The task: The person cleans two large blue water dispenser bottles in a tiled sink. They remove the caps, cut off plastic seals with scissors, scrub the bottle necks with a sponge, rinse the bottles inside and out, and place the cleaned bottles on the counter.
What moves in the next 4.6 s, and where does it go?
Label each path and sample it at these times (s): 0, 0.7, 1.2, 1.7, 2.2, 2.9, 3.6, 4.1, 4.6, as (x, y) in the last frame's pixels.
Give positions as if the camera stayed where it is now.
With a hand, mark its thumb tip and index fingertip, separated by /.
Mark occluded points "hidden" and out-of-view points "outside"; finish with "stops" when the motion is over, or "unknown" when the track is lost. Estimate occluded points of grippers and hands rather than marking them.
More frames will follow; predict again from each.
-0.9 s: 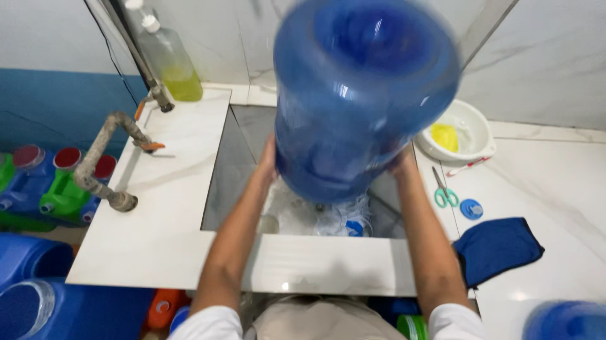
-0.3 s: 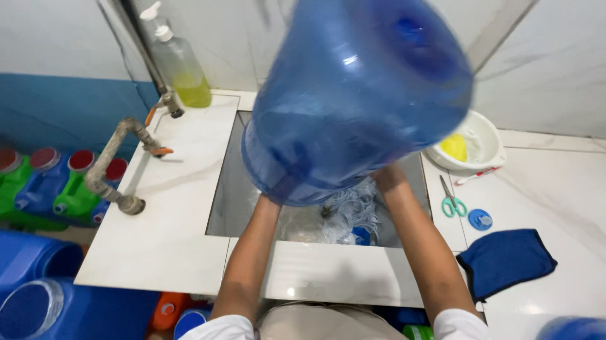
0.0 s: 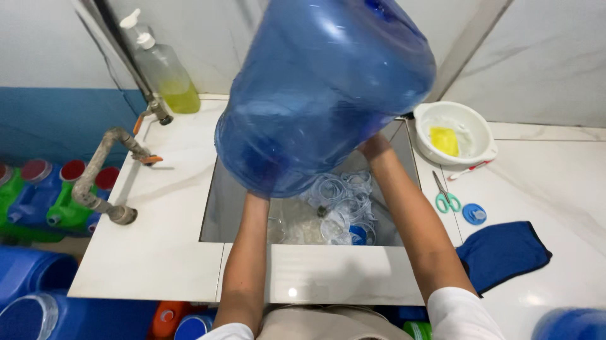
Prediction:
large blue water bottle: (317, 94) (312, 109) (291, 101) (237, 96) (386, 155) outside outside outside hidden
blue bottle cap: (474, 213) (474, 213) (470, 215) (437, 165) hidden hidden outside outside (380, 214)
left hand: (258, 137)/(279, 140) (283, 146)/(302, 145) (325, 152)/(343, 153) (298, 153)/(314, 152) (351, 182)/(371, 184) outside unknown
right hand: (366, 92)/(340, 88) (389, 93)/(376, 91) (463, 227)/(471, 211) (424, 177)/(438, 156) (557, 326)/(554, 308) outside outside outside (373, 221)/(400, 195)

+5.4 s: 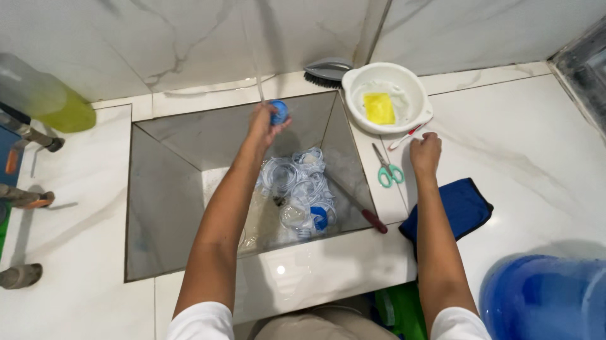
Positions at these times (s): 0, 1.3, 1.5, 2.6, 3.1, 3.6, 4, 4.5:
blue bottle cap: (276, 111) (311, 126) (305, 127) (301, 125) (305, 153) (296, 133) (296, 142) (290, 130)
red and white toothbrush: (408, 135) (329, 146) (319, 142) (318, 155) (328, 143) (322, 148) (321, 130) (300, 158)
left hand: (279, 106)/(278, 97) (298, 109)/(316, 112) (290, 114)/(306, 112) (291, 109)/(310, 112) (302, 120)/(320, 146) (287, 110)/(304, 131) (289, 117)/(305, 133) (275, 110)/(297, 119)
right hand: (408, 134)/(419, 132) (333, 160)/(333, 152) (322, 163)/(320, 163) (323, 165)/(322, 165) (336, 152)/(331, 144) (333, 159)/(331, 154) (338, 139)/(331, 128) (305, 164)/(306, 167)

